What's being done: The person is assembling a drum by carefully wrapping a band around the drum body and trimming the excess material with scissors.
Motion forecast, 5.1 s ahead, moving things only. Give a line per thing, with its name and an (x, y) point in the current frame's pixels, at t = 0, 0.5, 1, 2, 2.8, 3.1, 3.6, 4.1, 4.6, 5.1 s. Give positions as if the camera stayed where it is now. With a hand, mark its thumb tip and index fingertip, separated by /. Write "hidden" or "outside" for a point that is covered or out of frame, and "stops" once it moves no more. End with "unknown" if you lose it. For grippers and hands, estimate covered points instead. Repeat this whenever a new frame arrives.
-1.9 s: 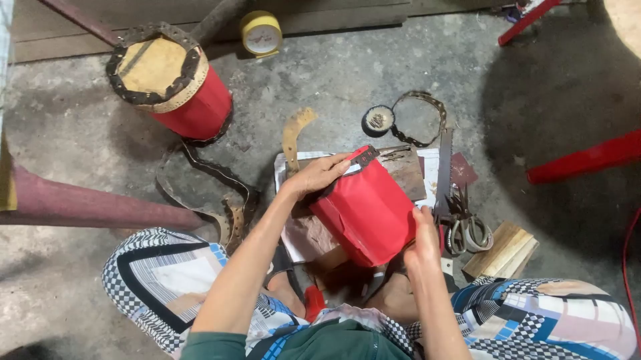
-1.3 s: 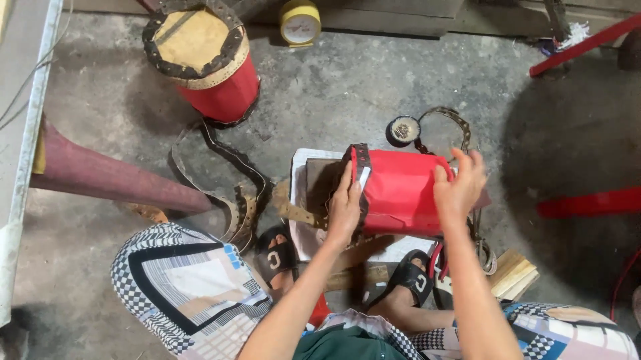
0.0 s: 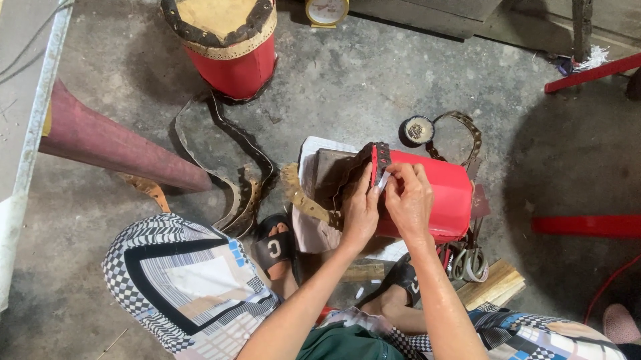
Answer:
left hand: (376, 188)/(372, 164) (376, 188)/(373, 164) (377, 189)/(373, 164) (376, 189)/(372, 164) (378, 189)/(373, 165) (378, 190)/(373, 167) (377, 190)/(373, 167) (385, 180)/(386, 176) stops
right hand: (391, 180)/(389, 170) (392, 183)/(386, 176) (393, 183)/(388, 177) (397, 182)/(394, 169) (398, 174)/(395, 168) (395, 174)/(395, 170) (395, 166)/(395, 167) (397, 168)/(400, 167) stops

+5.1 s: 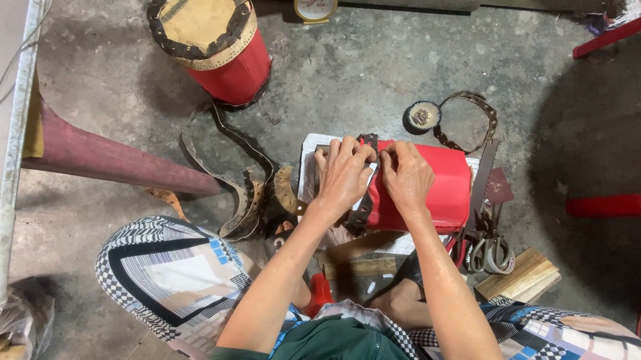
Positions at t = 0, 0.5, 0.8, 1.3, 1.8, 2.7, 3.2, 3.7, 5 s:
red drum body with dark rim band: (416, 186) (413, 185) (414, 181) (413, 180) (414, 173) (409, 177) (410, 179) (389, 205) (359, 210)
left hand: (369, 172)/(370, 163) (353, 172)/(345, 157) (376, 218)/(341, 181) (389, 207)/(358, 169) (392, 190)/(360, 155) (380, 197)/(358, 178) (383, 205)/(355, 180) (366, 185)/(365, 152) (327, 165)/(301, 143)
right hand: (385, 154)/(387, 155) (384, 152)/(388, 153) (386, 144)/(390, 143) (397, 137)/(395, 132) (373, 168)/(371, 159) (367, 172)/(363, 161) (396, 146)/(397, 139) (402, 184)/(416, 166) (418, 158)/(393, 152)

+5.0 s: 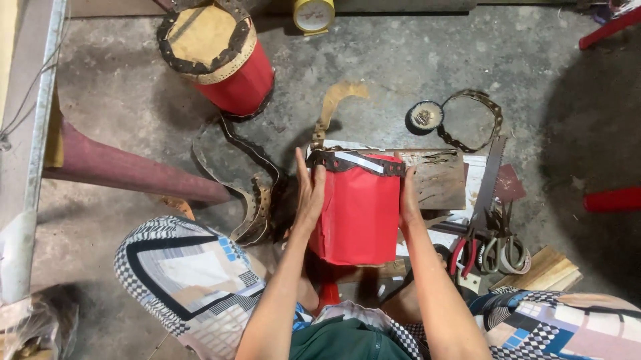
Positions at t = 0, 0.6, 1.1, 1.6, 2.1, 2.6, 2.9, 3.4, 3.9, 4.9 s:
red drum body with dark rim band: (359, 209) (367, 218) (357, 222) stops
left hand: (324, 165)/(299, 146) (324, 168)/(319, 153) (349, 185)/(349, 181) (353, 184)/(353, 189) (353, 181)/(353, 187) (353, 183)/(354, 190) (352, 183)/(353, 190) (347, 182)/(351, 190) (347, 184)/(350, 191) (352, 188)/(354, 190)
right hand: (414, 155)/(391, 151) (422, 175)/(421, 161) (400, 182)/(405, 162) stops

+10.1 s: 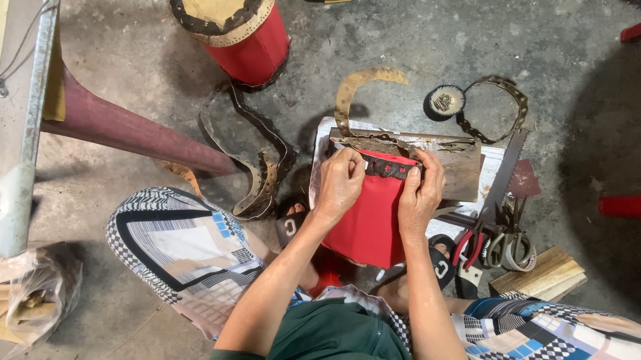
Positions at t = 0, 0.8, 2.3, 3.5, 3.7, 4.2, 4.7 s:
red drum body with dark rim band: (368, 207) (367, 208) (377, 203) (396, 198) (396, 199) (394, 197) (400, 199)
left hand: (362, 166)/(361, 169) (356, 160)/(358, 163) (387, 157)/(387, 155) (429, 166)/(421, 163) (427, 164)/(419, 161) (419, 188)/(433, 175) (400, 159)/(407, 142)
right hand: (416, 168)/(418, 151) (417, 167)/(419, 151) (423, 164)/(431, 148) (438, 171)/(459, 153) (438, 174)/(457, 153) (443, 164)/(456, 148) (439, 166)/(462, 150)

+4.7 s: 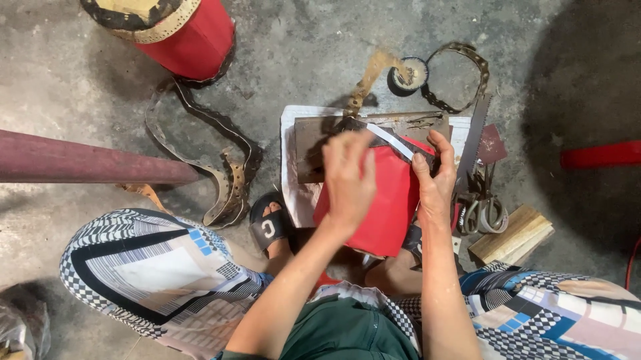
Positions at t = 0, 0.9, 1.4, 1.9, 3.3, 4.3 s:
red drum body with dark rim band: (377, 191) (382, 193) (389, 203) (386, 199) (367, 194) (366, 196)
left hand: (371, 151)/(376, 133) (373, 139)/(371, 120) (380, 148)/(389, 143) (382, 155)/(385, 139) (376, 155)/(379, 141) (377, 156)/(379, 140)
right hand: (412, 152)/(433, 131) (419, 161)/(439, 131) (436, 159)/(442, 138) (432, 149)/(443, 130) (381, 150)/(390, 142) (379, 150)/(389, 140)

